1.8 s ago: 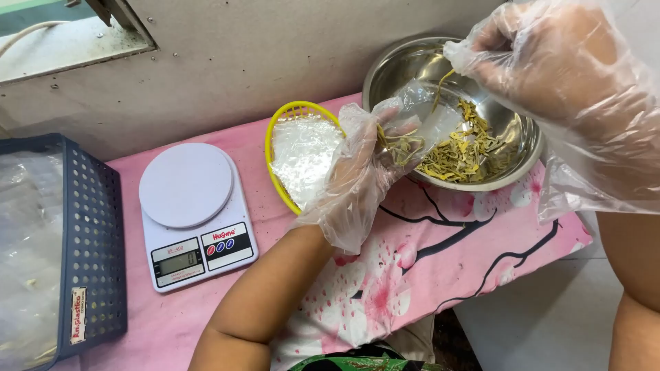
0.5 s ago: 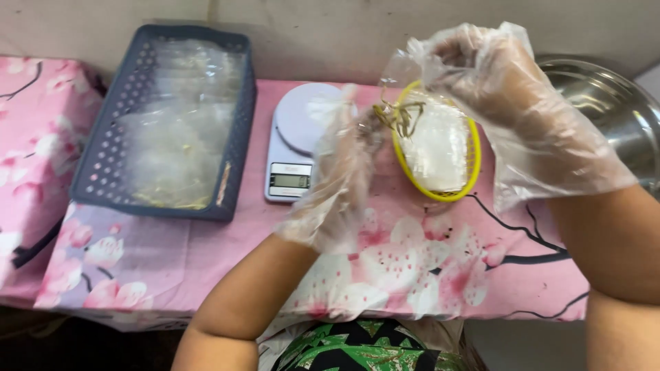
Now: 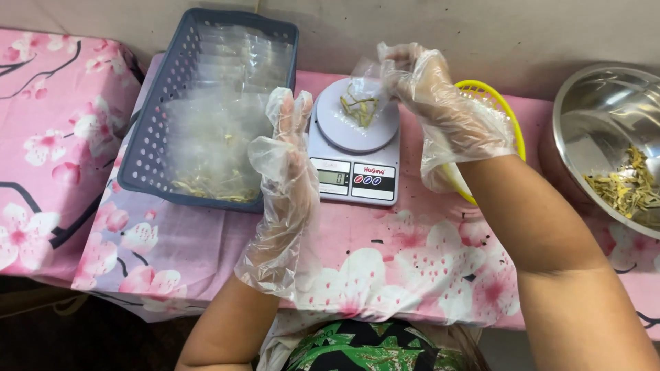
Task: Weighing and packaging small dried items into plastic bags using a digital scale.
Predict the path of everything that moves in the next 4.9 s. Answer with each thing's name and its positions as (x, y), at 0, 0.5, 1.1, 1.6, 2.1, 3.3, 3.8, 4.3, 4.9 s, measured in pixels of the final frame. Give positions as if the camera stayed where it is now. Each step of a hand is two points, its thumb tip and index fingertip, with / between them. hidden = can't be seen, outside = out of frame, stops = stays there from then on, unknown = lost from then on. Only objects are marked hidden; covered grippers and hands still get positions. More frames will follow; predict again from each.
small clear plastic bag: (361, 99) (359, 106) (359, 106) (369, 76) hidden hidden hidden hidden hidden
left hand: (296, 155)/(286, 103) (297, 156)/(294, 105) (309, 150)/(307, 112) (363, 189)/(360, 143) (219, 67)/(215, 58) (206, 49)/(211, 18) (355, 99)/(366, 83) (484, 171)/(482, 155) (510, 184)/(514, 123)
right hand: (391, 76)/(388, 60) (428, 61)/(429, 45) (368, 106)/(389, 68) (381, 56)/(398, 66) unknown

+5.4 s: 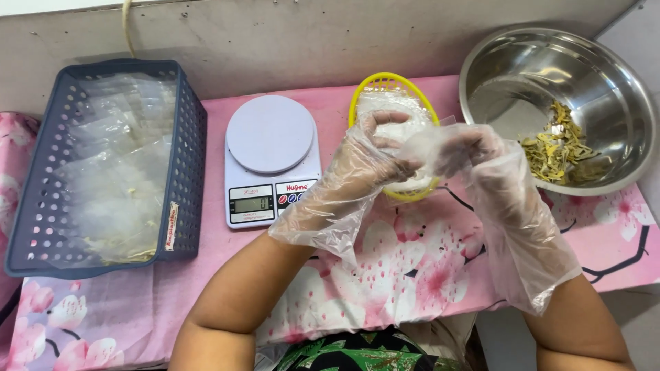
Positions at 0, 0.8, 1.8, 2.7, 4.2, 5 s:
small clear plastic bag: (431, 149) (456, 184) (462, 162) (538, 137) (527, 138) (521, 152)
pinch of dried yellow-green strips: hidden hidden hidden (579, 92) (546, 128) (538, 127)
left hand: (423, 167)/(407, 122) (463, 183)/(455, 158) (458, 167)/(454, 132) (533, 140)/(523, 108) (511, 119)/(520, 113) (510, 124)/(515, 128)
right hand: (465, 170)/(448, 148) (452, 181)/(454, 187) (532, 132)/(534, 133) (592, 83)/(601, 95) (559, 128)/(538, 129) (547, 123)/(543, 129)

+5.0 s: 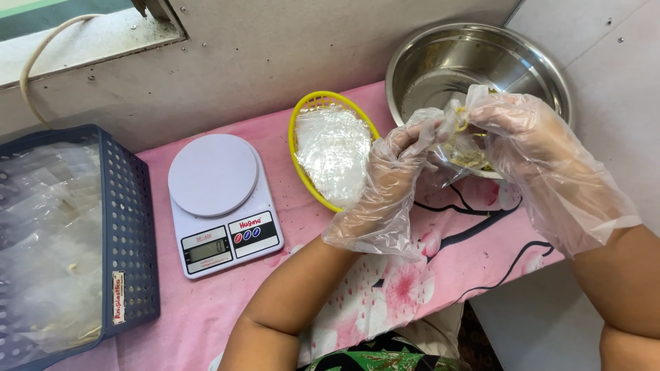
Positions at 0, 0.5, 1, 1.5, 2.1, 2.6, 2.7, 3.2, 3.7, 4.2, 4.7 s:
small clear plastic bag: (450, 146) (448, 157) (439, 152) (451, 130) (416, 122) (422, 129) (426, 129) (423, 131) (421, 126) (394, 100) (377, 97)
pinch of dried yellow-green strips: (461, 120) (458, 150) (439, 156) (447, 148) (404, 144) (410, 150) (412, 150) (412, 151) hidden hidden hidden
pinch of dried yellow-green strips: hidden hidden hidden hidden hidden (488, 96) (481, 93) (447, 107) (426, 136) hidden hidden
left hand: (430, 124)/(439, 125) (425, 128)/(438, 129) (424, 129)/(430, 121) (438, 136)/(445, 116) (395, 113)/(405, 116) (391, 118)/(414, 123) (392, 117)/(415, 122) (393, 118)/(418, 118) (391, 115)/(407, 103) (369, 87)/(386, 86) (347, 96)/(370, 83)
right hand: (467, 115)/(466, 120) (467, 147)/(485, 142) (463, 161)/(440, 149) (473, 121)/(494, 107) (462, 142)/(469, 135) (494, 95)/(503, 90) (487, 89)/(505, 84) (453, 107)/(465, 119) (452, 121)/(473, 133) (440, 91)/(438, 94) (429, 142)/(423, 142)

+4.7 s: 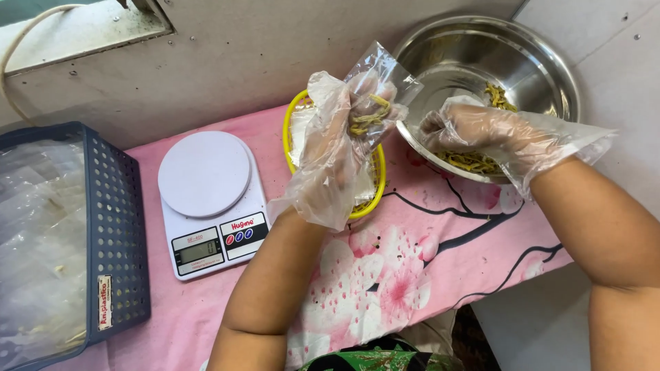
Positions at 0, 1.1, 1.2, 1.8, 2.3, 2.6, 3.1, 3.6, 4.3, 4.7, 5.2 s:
small clear plastic bag: (376, 95) (405, 119) (406, 119) (416, 123) (429, 129) (426, 130) (424, 139) (420, 133) (414, 133) (413, 132) (390, 100)
pinch of dried yellow-green strips: hidden (452, 118) (453, 118) (465, 96) (460, 92) (486, 79) (441, 116) (423, 118) hidden hidden hidden
left hand: (344, 93)/(369, 79) (376, 106)/(402, 102) (377, 107)/(402, 103) (388, 110)/(414, 103) (396, 117)/(421, 110) (395, 117)/(426, 112) (401, 119)/(430, 110) (397, 119)/(417, 104) (382, 120)/(413, 99) (382, 125)/(413, 100) (341, 117)/(360, 101)
right hand: (430, 141)/(424, 141) (464, 119)/(470, 118) (467, 122)/(468, 119) (477, 100)/(491, 97) (469, 97)/(493, 85) (488, 82)/(512, 82) (454, 120)/(462, 115) (444, 105)/(470, 98) (446, 101)/(448, 89) (443, 119)/(441, 106) (425, 61)/(439, 64)

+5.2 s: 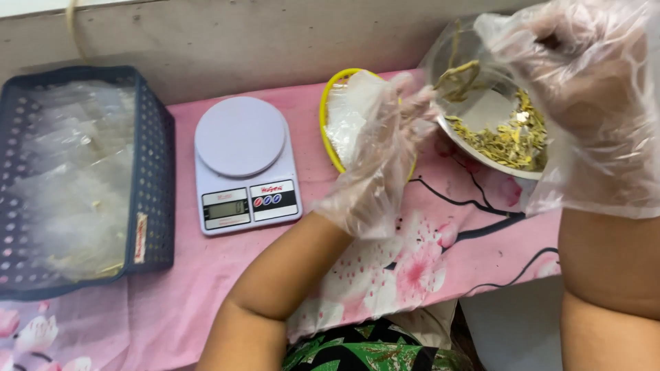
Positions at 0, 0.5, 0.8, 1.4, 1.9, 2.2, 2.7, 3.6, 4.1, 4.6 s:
small clear plastic bag: (454, 67) (275, 101) (204, 136) (194, 152) (194, 152) (194, 141) (154, 144) (94, 148) hidden hidden
left hand: (387, 93)/(401, 84) (136, 261)/(135, 157) (105, 266)/(81, 176) (120, 243)/(123, 155) (174, 210)/(174, 147) (219, 211)/(191, 159) (2, 166)/(14, 169) (114, 193)/(75, 145) (92, 147)/(77, 99) (227, 242)/(211, 131)
right hand: (481, 44)/(493, 48) (322, 69)/(324, 55) (244, 112)/(246, 89) (297, 64)/(298, 57) (242, 124)/(262, 99) (238, 120)/(244, 119) unknown

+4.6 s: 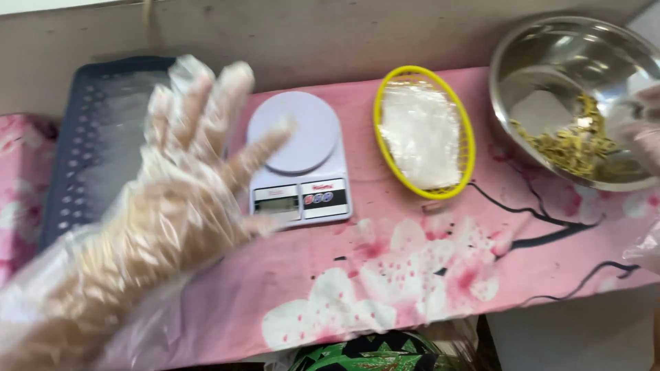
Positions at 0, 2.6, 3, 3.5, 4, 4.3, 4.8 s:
small clear plastic bag: hidden (429, 147) (472, 116) (486, 123) (469, 140) (474, 154) (492, 139)
left hand: (292, 237)/(289, 124) (422, 117)/(436, 118) (453, 155)/(432, 78) (504, 131)/(469, 93) (507, 153)/(486, 108) (492, 155)/(476, 140) (503, 141)/(483, 133)

